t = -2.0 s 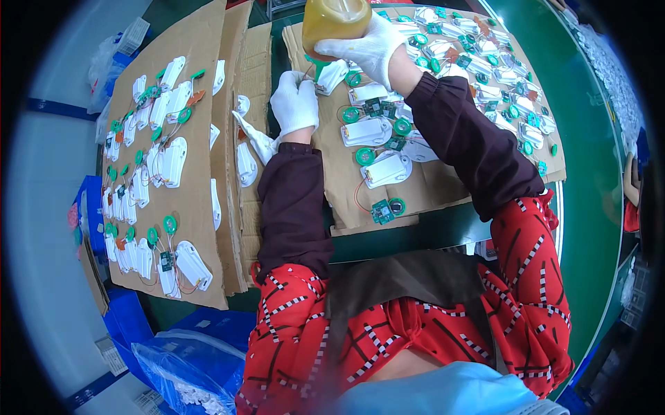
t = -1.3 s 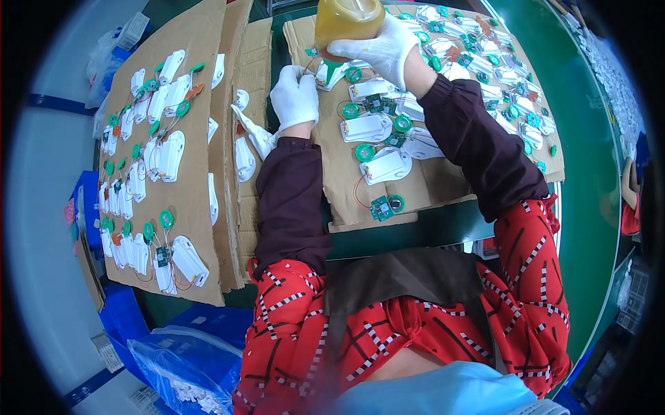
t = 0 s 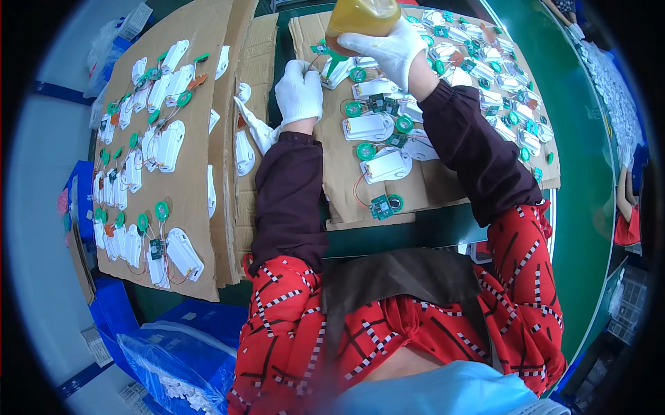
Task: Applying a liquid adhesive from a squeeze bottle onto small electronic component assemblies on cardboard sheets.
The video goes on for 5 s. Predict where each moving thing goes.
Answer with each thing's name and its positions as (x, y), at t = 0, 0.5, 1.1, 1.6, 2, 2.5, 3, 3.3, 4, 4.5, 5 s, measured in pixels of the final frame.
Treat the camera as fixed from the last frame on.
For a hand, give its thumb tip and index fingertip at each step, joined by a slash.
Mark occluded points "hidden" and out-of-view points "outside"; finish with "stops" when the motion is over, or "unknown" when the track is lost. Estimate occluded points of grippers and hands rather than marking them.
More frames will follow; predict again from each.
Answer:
squeeze bottle of amber glue with green nozzle: (359, 22) (385, 22) (527, 95) (533, 106) (526, 107) (537, 125) (512, 119) (502, 113) (506, 120) stops
left hand: (308, 71)/(308, 70) (309, 69)/(309, 67) (283, 62)/(273, 53) (421, 145)/(423, 138) (421, 138)/(423, 131) (429, 137)/(428, 127) (434, 116)/(431, 103) (433, 129)/(431, 106) (432, 137)/(417, 120) (427, 136)/(429, 108) (427, 137)/(426, 110)
right hand: (343, 38)/(348, 9) (370, 38)/(370, 19) (544, 107)/(522, 77) (537, 113)/(530, 91) (500, 107)/(513, 92) (561, 134)/(554, 101) (500, 135)/(524, 78) (491, 125)/(503, 83) unknown

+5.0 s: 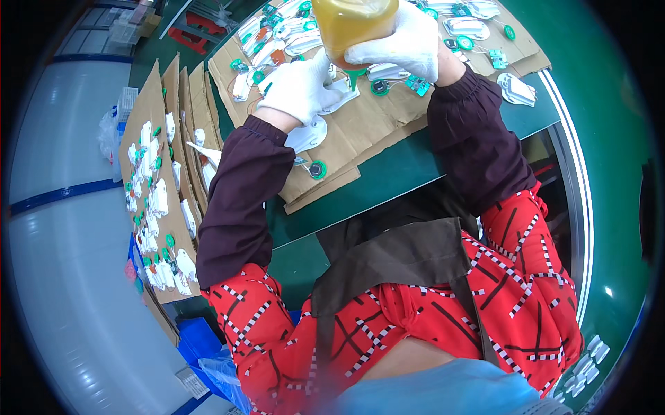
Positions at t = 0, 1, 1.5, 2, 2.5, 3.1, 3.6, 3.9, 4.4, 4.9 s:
squeeze bottle of amber glue with green nozzle: (355, 27) (348, 25) (350, 24) (353, 15) outside outside outside outside outside (358, 10)
left hand: (340, 90)/(329, 66) (345, 90)/(325, 83) (346, 87)/(323, 83) (344, 87)/(331, 55) (310, 71)/(301, 51) (306, 67)/(305, 58) (321, 72)/(312, 66) (318, 72)/(314, 68) (317, 61)/(315, 56) (318, 44)/(312, 40)
right hand: (345, 59)/outside (335, 64)/outside (337, 64)/outside (352, 14)/outside outside outside outside outside outside (337, 41)/(342, 6)

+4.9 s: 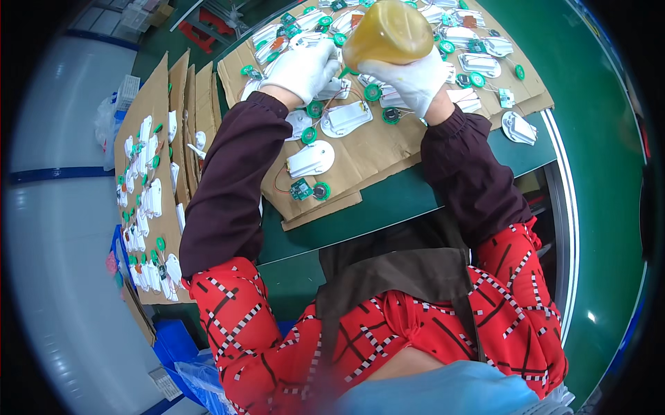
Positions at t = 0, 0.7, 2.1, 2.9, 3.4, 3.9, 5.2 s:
squeeze bottle of amber glue with green nozzle: (387, 37) (384, 42) (392, 37) (391, 36) (425, 21) outside (340, 1)
left hand: (336, 63)/(330, 57) (337, 85)/(334, 68) (343, 84)/(333, 69) (344, 85)/(335, 69) (335, 87)/(327, 76) (308, 64)/(315, 54) (325, 44)/(316, 35)
right hand: (362, 65)/(370, 31) (357, 72)/(369, 35) (368, 64)/(374, 38) (365, 70)/(370, 39) (407, 32)/(412, 6) outside (320, 28)/outside

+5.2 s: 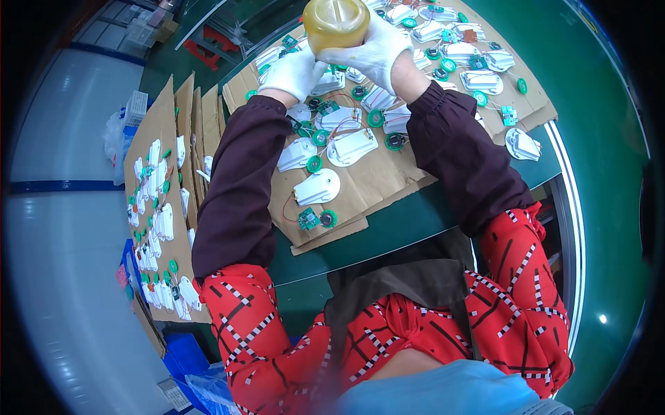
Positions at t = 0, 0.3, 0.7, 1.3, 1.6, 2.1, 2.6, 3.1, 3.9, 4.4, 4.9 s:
squeeze bottle of amber glue with green nozzle: (336, 25) (334, 26) (335, 27) (332, 30) (334, 29) (334, 27) (336, 27) (323, 36) (333, 26) outside outside
left hand: (324, 68)/(316, 59) (333, 78)/(320, 74) (337, 82)/(317, 86) (334, 81)/(321, 81) (335, 86)/(319, 82) (336, 85)/(320, 80) (334, 85)/(319, 82) (333, 80)/(325, 62) (333, 87)/(319, 78) (315, 72)/(312, 63) (287, 67)/(290, 64)
right hand: (318, 56)/(333, 4) (317, 56)/(338, 4) (319, 56)/(330, 8) (315, 61)/(323, 12) (317, 58)/(327, 10) (321, 55)/outside (318, 56)/(335, 2) (313, 68)/(314, 21) (322, 55)/(334, 0) outside outside

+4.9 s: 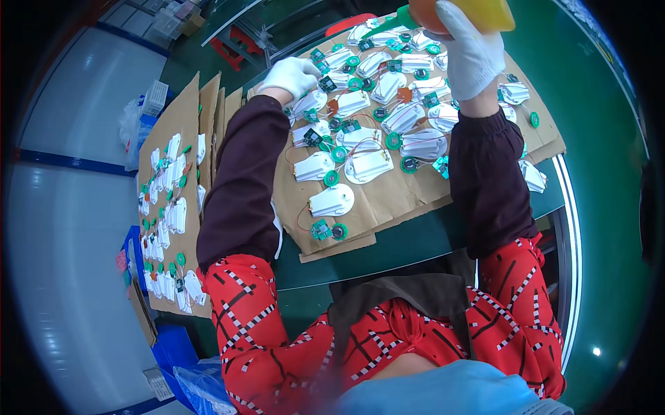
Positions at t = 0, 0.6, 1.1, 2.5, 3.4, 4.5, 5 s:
squeeze bottle of amber glue with green nozzle: (457, 13) (442, 15) (440, 19) (332, 49) (324, 62) (320, 66) (327, 62)
left hand: (314, 79)/(317, 76) (316, 100)/(303, 101) (309, 103)/(303, 98) (303, 96)/(299, 94) stops
right hand: (445, 5)/outside (430, 9)/outside (425, 10)/outside (311, 56)/(322, 31) (303, 86)/(318, 47) (301, 93)/(314, 50) (307, 88)/(320, 59)

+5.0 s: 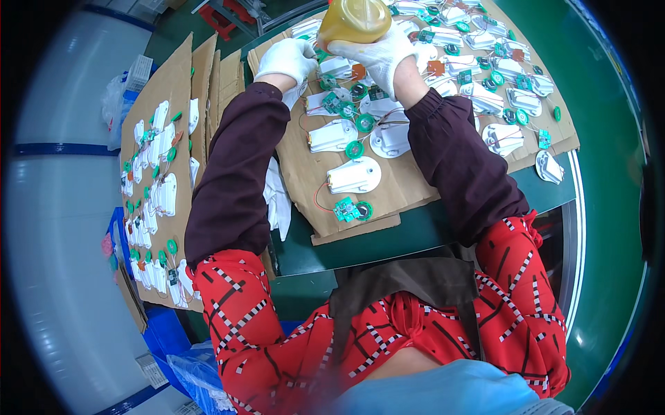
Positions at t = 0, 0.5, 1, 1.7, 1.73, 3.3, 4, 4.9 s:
squeeze bottle of amber glue with green nozzle: (353, 22) (346, 24) (345, 27) (353, 20) (353, 20) outside outside outside
left hand: (313, 64)/(312, 59) (311, 63)/(310, 60) (312, 63)/(310, 60) (300, 56)/(306, 48) (298, 58)/(304, 48) (291, 51)/(295, 45) (312, 53)/(305, 51) (304, 50)/(305, 48)
right hand: (328, 48)/(343, 19) (326, 53)/(336, 26) (327, 53)/(337, 26) (332, 45)/(343, 22) (332, 46)/(343, 22) outside outside (314, 15)/outside

